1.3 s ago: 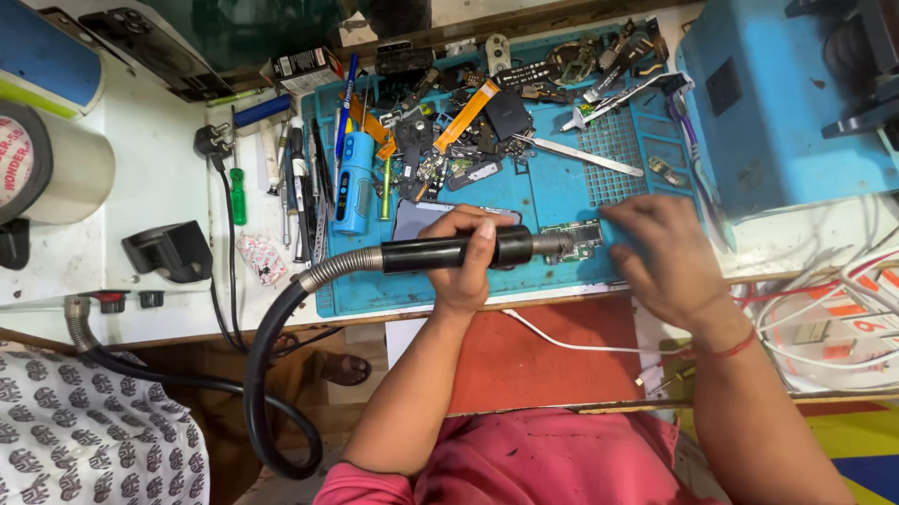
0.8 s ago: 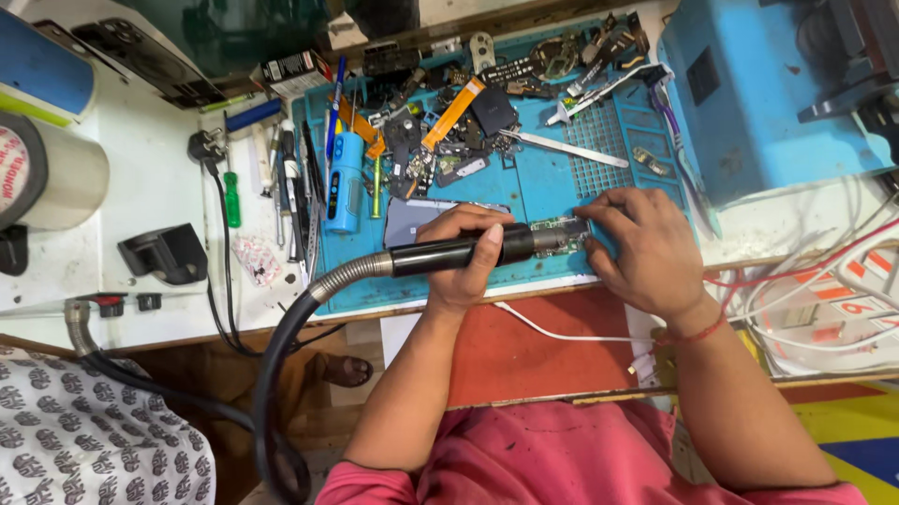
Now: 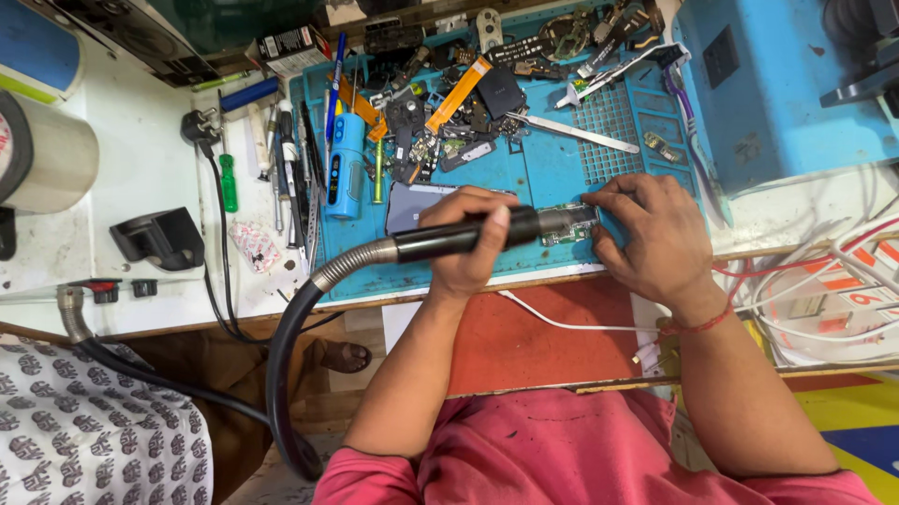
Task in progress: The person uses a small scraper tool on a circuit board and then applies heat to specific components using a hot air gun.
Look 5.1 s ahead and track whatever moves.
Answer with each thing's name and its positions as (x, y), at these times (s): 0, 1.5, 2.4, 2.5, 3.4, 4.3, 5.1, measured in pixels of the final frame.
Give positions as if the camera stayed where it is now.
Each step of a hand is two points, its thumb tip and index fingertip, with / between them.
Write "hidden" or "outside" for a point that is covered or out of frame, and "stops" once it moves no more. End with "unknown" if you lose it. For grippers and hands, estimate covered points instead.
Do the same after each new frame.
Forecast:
black hot air gun with hose: (461, 236) (456, 227) (469, 242) (471, 247) (468, 238) (470, 244) (478, 251)
left hand: (500, 208)/(499, 208) (500, 202)/(498, 204) (514, 224)/(511, 213) (515, 224)/(513, 210) (518, 218)/(510, 201) (517, 223)/(509, 212) (524, 230)/(515, 213)

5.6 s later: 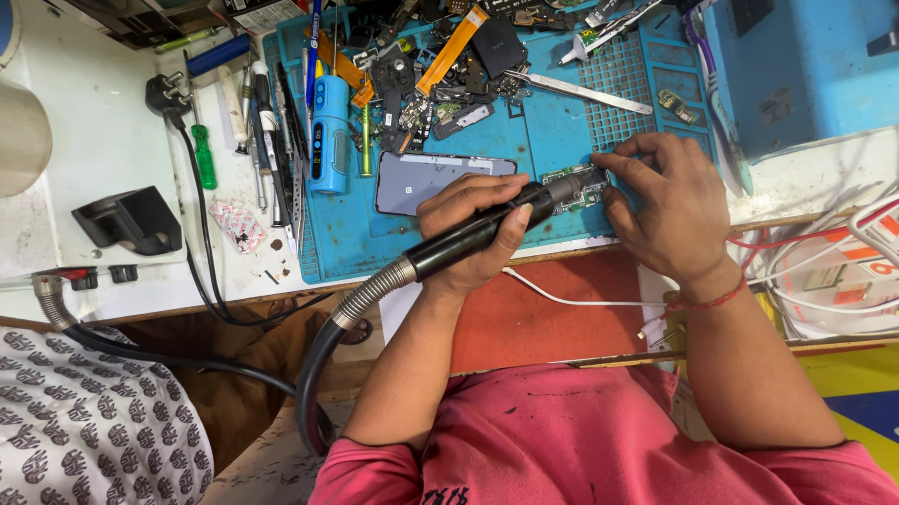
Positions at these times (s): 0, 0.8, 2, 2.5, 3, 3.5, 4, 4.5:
black hot air gun with hose: (475, 233) (473, 235) (479, 243) (475, 229) (456, 228) (445, 235) (452, 246) (452, 238)
left hand: (528, 209)/(518, 191) (529, 208)/(515, 191) (533, 219)/(519, 199) (526, 206)/(516, 190) (508, 197)/(496, 186) (494, 208)/(486, 198) (497, 218)/(489, 203) (503, 216)/(493, 198)
right hand: (610, 195)/(599, 157) (610, 196)/(598, 158) (607, 194)/(599, 154) (608, 194)/(600, 153) (607, 193)/(600, 155) (580, 214)/(584, 160) stops

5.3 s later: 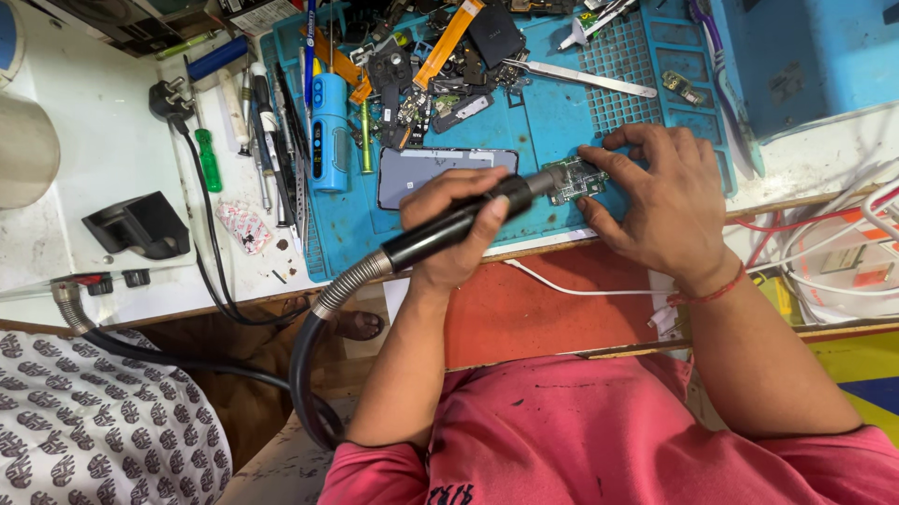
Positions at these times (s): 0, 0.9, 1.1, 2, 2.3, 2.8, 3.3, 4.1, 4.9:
black hot air gun with hose: (454, 224) (453, 222) (458, 229) (452, 219) (454, 221) (457, 218) (436, 217) (440, 223) (460, 229)
left hand: (507, 205)/(495, 186) (506, 205)/(496, 187) (509, 207)/(499, 187) (502, 197)/(493, 177) (499, 197)/(492, 181) (501, 192)/(495, 175) (473, 196)/(482, 181) (487, 199)/(487, 186) (504, 208)/(501, 182)
right hand: (583, 201)/(586, 149) (585, 201)/(588, 149) (585, 199)/(588, 149) (577, 201)/(600, 137) (575, 204)/(594, 143) (572, 207)/(580, 147) (586, 203)/(584, 148) (590, 203)/(586, 151) (590, 190)/(596, 138)

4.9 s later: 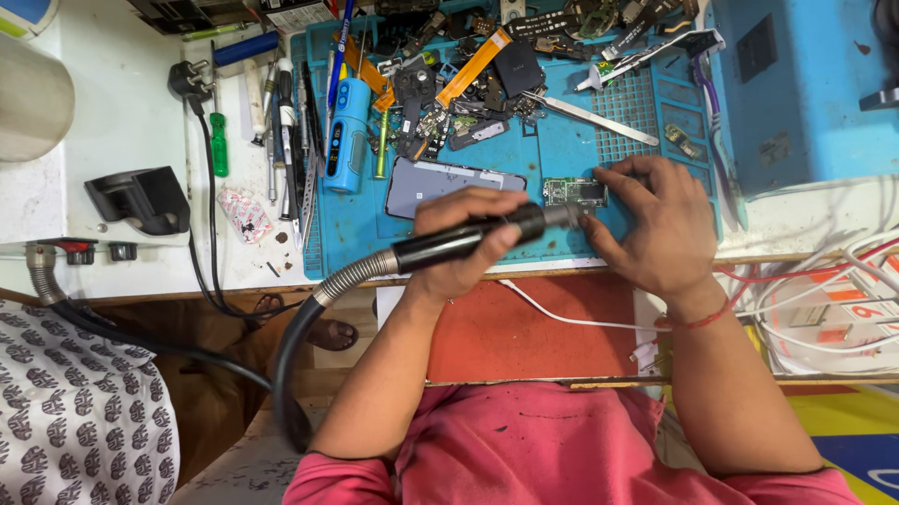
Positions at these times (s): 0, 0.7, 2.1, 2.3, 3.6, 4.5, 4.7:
right hand: (588, 220)/(599, 172) (597, 213)/(594, 179) (602, 220)/(599, 175) stops

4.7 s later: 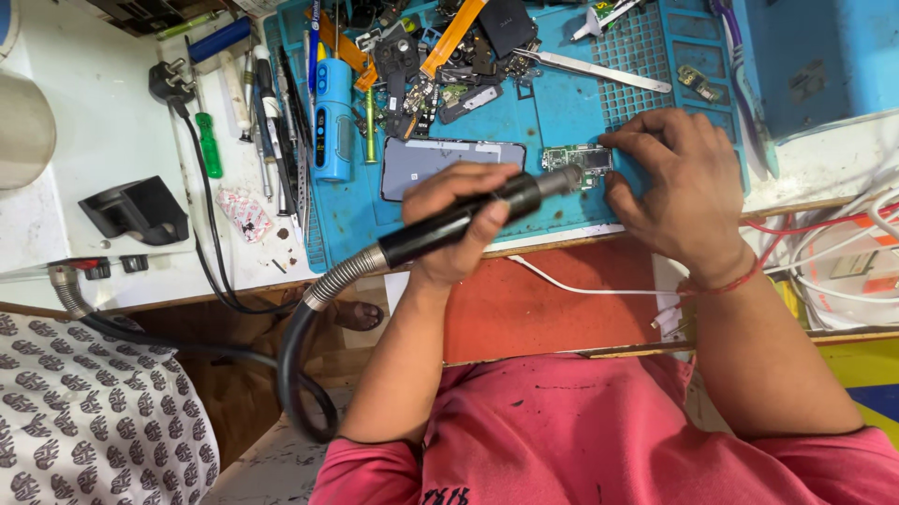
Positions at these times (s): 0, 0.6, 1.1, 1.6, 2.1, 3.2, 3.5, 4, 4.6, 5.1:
black hot air gun with hose: (458, 222) (443, 215) (438, 213) (441, 213) (455, 220) (461, 223) (455, 209) (452, 206) (473, 223) (472, 222)
left hand: (495, 197)/(493, 174) (486, 189)/(484, 173) (483, 189)/(483, 176) (486, 182)/(485, 167) (502, 193)/(498, 177) (512, 207)/(508, 184) (513, 193)/(506, 174) (504, 187)/(498, 166) (518, 210)/(515, 182) (519, 206)/(513, 179)
right hand: (612, 179)/(609, 146) (613, 186)/(617, 126) (593, 195)/(597, 143) (597, 202)/(599, 149) (597, 202)/(599, 149) (619, 203)/(614, 146) (623, 188)/(610, 151) (616, 184)/(614, 142) stops

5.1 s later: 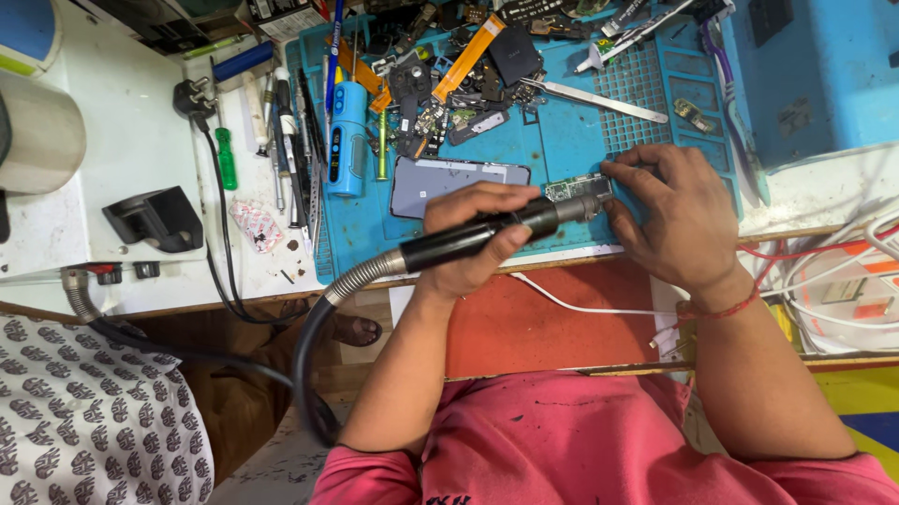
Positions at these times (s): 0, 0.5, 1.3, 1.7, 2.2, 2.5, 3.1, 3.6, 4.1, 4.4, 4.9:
black hot air gun with hose: (476, 237) (472, 234) (466, 222) (460, 220) (464, 224) (467, 222) (454, 219) (458, 226) (472, 226) (471, 233) (466, 221)
left hand: (521, 223)/(516, 198) (524, 222)/(517, 195) (517, 213)/(510, 189) (511, 209)/(503, 186) (513, 212)/(508, 189) (515, 208)/(511, 186) (499, 203)/(495, 180) (504, 204)/(495, 180) (521, 214)/(515, 192) (513, 221)/(510, 199) (506, 206)/(503, 186)

